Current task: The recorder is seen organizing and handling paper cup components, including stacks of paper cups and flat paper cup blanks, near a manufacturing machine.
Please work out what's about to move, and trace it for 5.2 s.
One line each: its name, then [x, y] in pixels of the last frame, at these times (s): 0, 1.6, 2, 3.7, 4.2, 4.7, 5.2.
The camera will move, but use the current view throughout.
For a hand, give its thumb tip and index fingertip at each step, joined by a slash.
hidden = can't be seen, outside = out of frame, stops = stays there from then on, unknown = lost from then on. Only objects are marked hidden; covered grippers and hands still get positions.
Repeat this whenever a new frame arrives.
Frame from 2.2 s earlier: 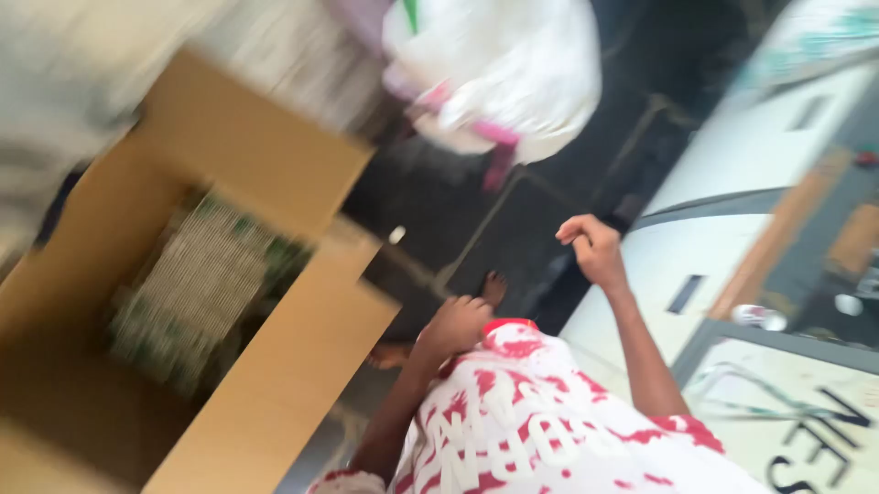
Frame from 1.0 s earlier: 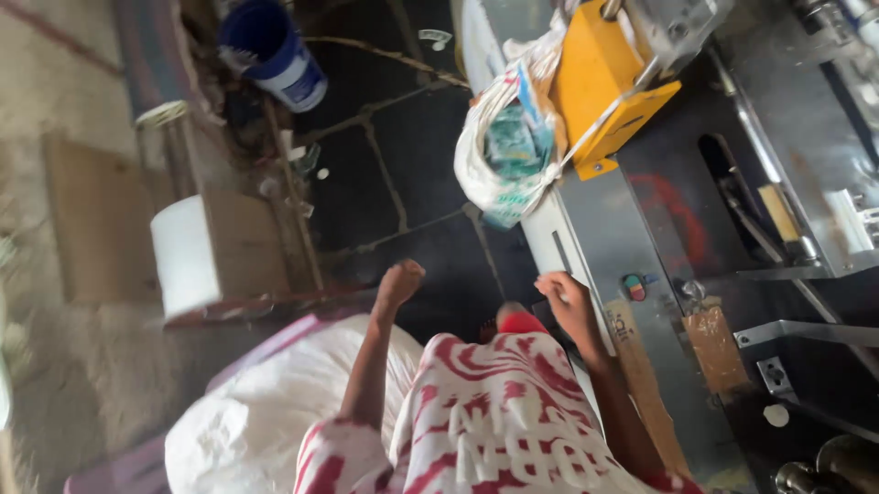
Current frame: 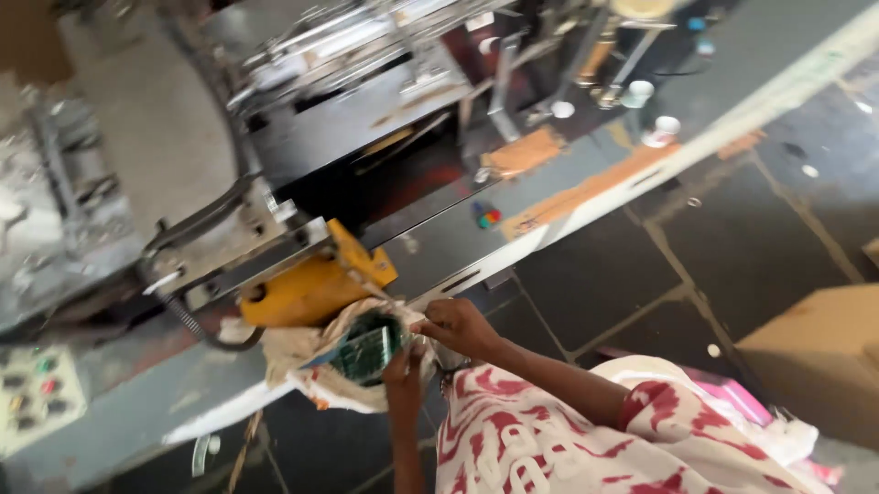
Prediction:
clear plastic sleeve with green print: hidden [623, 234] [581, 182] hidden [514, 261] [481, 265] [486, 246]
long stack of white paper cups: hidden outside outside outside outside outside [629, 119]
left hand: [419, 357]/[417, 348] [543, 296]/[544, 292] unknown
right hand: [416, 335]/[440, 328] [712, 151]/[702, 150] [698, 145]/[705, 132] [697, 74]/[698, 48] outside outside [577, 210]/[560, 168]

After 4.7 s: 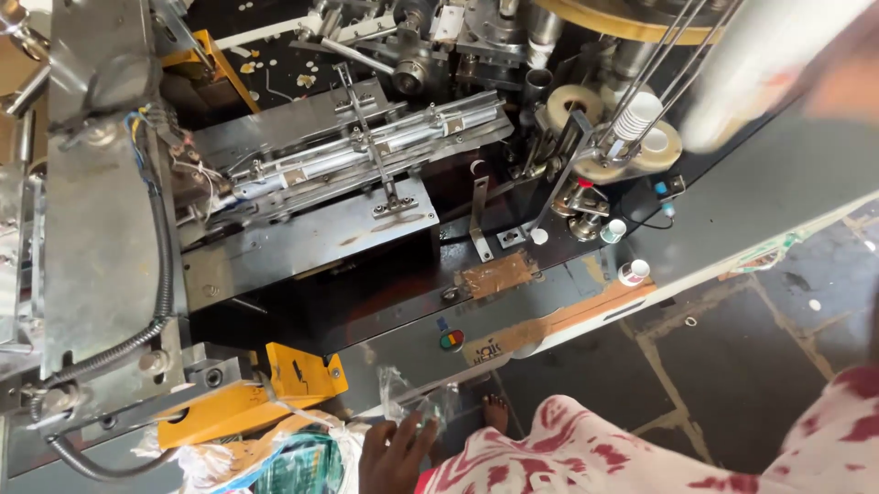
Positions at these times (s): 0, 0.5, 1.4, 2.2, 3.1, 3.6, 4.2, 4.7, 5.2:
clear plastic sleeve with green print: [419, 405] [426, 386] [412, 391] [363, 359] [363, 368] [386, 355] [416, 433] [447, 389] [491, 353]
long stack of white paper cups: [755, 69] [569, 294] [492, 329] [427, 316] [377, 353] [399, 345] [413, 437] [445, 393] [476, 367]
left hand: [417, 446]/[432, 425] [420, 401]/[419, 384] [414, 403]/[399, 357] [379, 367]/[368, 337] [444, 345]/[431, 316] [361, 378]/[356, 350] [433, 351]/[431, 346] [443, 405]/[415, 332] [484, 391]/[469, 369]
right hand: [758, 167]/[758, 68] [514, 372]/[503, 325] [425, 395]/[415, 349] [482, 286]/[478, 291] [502, 308]/[511, 298] [443, 339]/[444, 329] [447, 414]/[439, 391] [426, 399]/[426, 387] [510, 282]/[517, 279]

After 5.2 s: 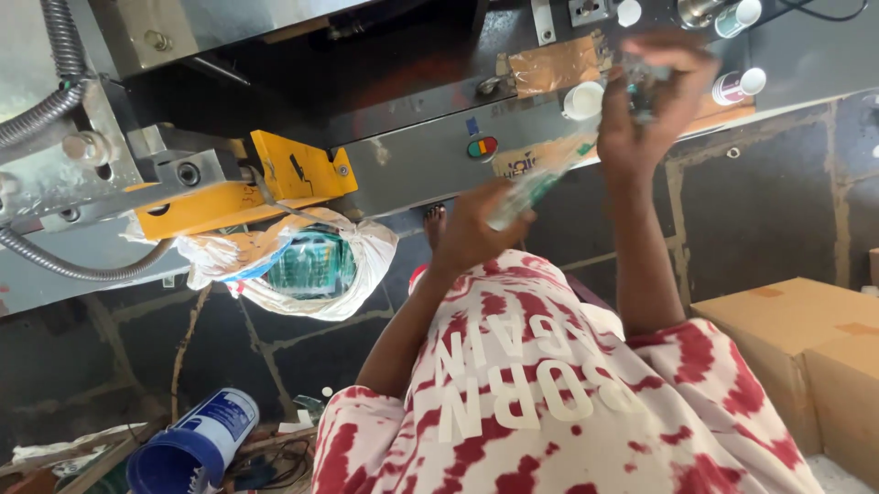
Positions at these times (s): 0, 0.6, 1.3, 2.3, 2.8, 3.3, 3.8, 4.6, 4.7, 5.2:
clear plastic sleeve with green print: [549, 172] [483, 204] [527, 180] [520, 235] [594, 238] [723, 207] hidden hidden hidden hidden
long stack of white paper cups: [529, 189] [483, 211] [529, 185] [519, 243] [586, 249] [716, 242] hidden hidden hidden hidden
short stack of white paper cups: [584, 100] [584, 100] [584, 100] [584, 100] [584, 100] [584, 100] [580, 110] [537, 158] [539, 138] [484, 139]
medium stack of white paper cups: hidden hidden hidden hidden hidden hidden outside outside outside [522, 92]
left hand: [527, 214]/[511, 186] [459, 181]/[459, 170] [489, 174]/[513, 147] [520, 236]/[514, 236] [596, 226]/[600, 226] [730, 177]/[749, 183] [565, 125]/[593, 87] [553, 182]/[535, 138] [551, 160]/[529, 110] [499, 159]/[468, 108]
right hand: [609, 69]/[624, 65] [529, 180]/[531, 175] [524, 178]/[514, 161] [532, 215]/[542, 200] [637, 224]/[628, 217] [688, 287]/[781, 236] outside outside outside [492, 149]/[535, 64]

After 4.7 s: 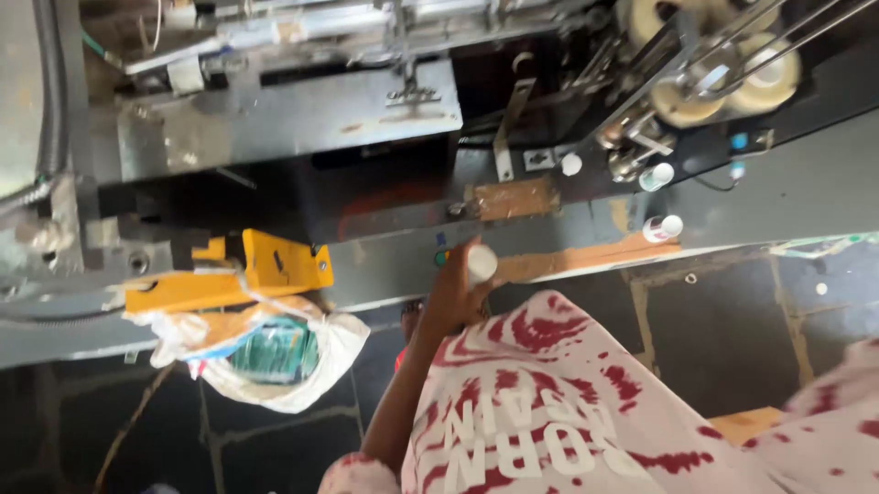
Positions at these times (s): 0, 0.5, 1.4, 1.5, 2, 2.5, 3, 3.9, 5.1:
short stack of white paper cups: [479, 263] [427, 262] [333, 264] [333, 264] hidden hidden hidden hidden hidden
medium stack of white paper cups: [559, 165] [457, 231] [369, 256] [369, 256] hidden hidden hidden hidden hidden
left hand: [493, 281]/[476, 239] [448, 276]/[423, 234] [361, 382]/[361, 376] [342, 406]/[342, 395] outside outside outside outside outside
right hand: [813, 101]/[857, 28] [435, 270]/[472, 210] [393, 330]/[387, 333] [351, 366]/[345, 374] outside outside outside outside outside

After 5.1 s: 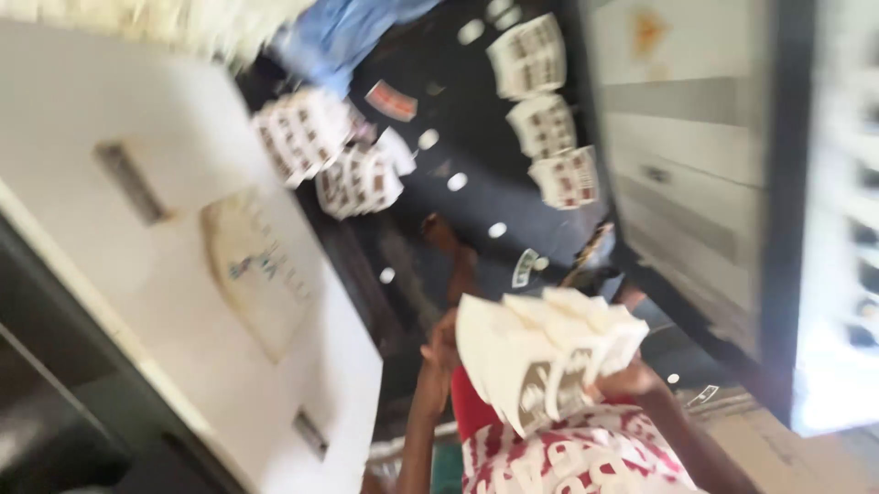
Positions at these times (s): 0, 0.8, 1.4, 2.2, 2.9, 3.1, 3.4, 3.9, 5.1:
fanned pile of printed cup blanks: [543, 354] outside outside outside outside stops
left hand: [431, 355]/[464, 321] outside outside outside outside outside outside outside outside
right hand: [590, 390]/[583, 347] outside outside outside outside outside outside outside outside

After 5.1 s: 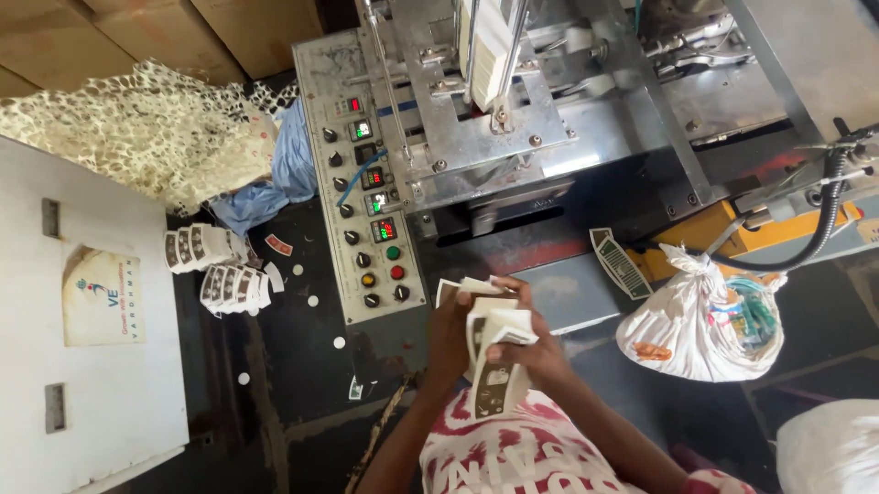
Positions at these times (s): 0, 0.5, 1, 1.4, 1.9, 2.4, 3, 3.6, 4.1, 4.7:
stack of brown printed cup blanks: [497, 350] [497, 315] [483, 317] [481, 321] [471, 318] [478, 318] [578, 304] [576, 297] stops
stack of brown printed cup blanks: hidden hidden hidden hidden hidden hidden [475, 308] [470, 307] [465, 325] [488, 343]
left hand: [459, 302]/[464, 300] [490, 358]/[472, 291] [469, 343]/[466, 289] [464, 344]/[448, 296] [460, 340]/[445, 293] [461, 338]/[442, 293] [579, 288]/[559, 274] [452, 317]/[442, 306] [443, 333]/[421, 318] [481, 339]/[478, 327]
right hand: [501, 350]/[496, 293] [500, 350]/[527, 271] [502, 342]/[515, 285] [497, 346]/[517, 287] [485, 346]/[492, 274] [498, 339]/[514, 288] [591, 353]/[589, 352] [484, 325]/[517, 294] [485, 335]/[498, 315] [526, 322]/[529, 311]

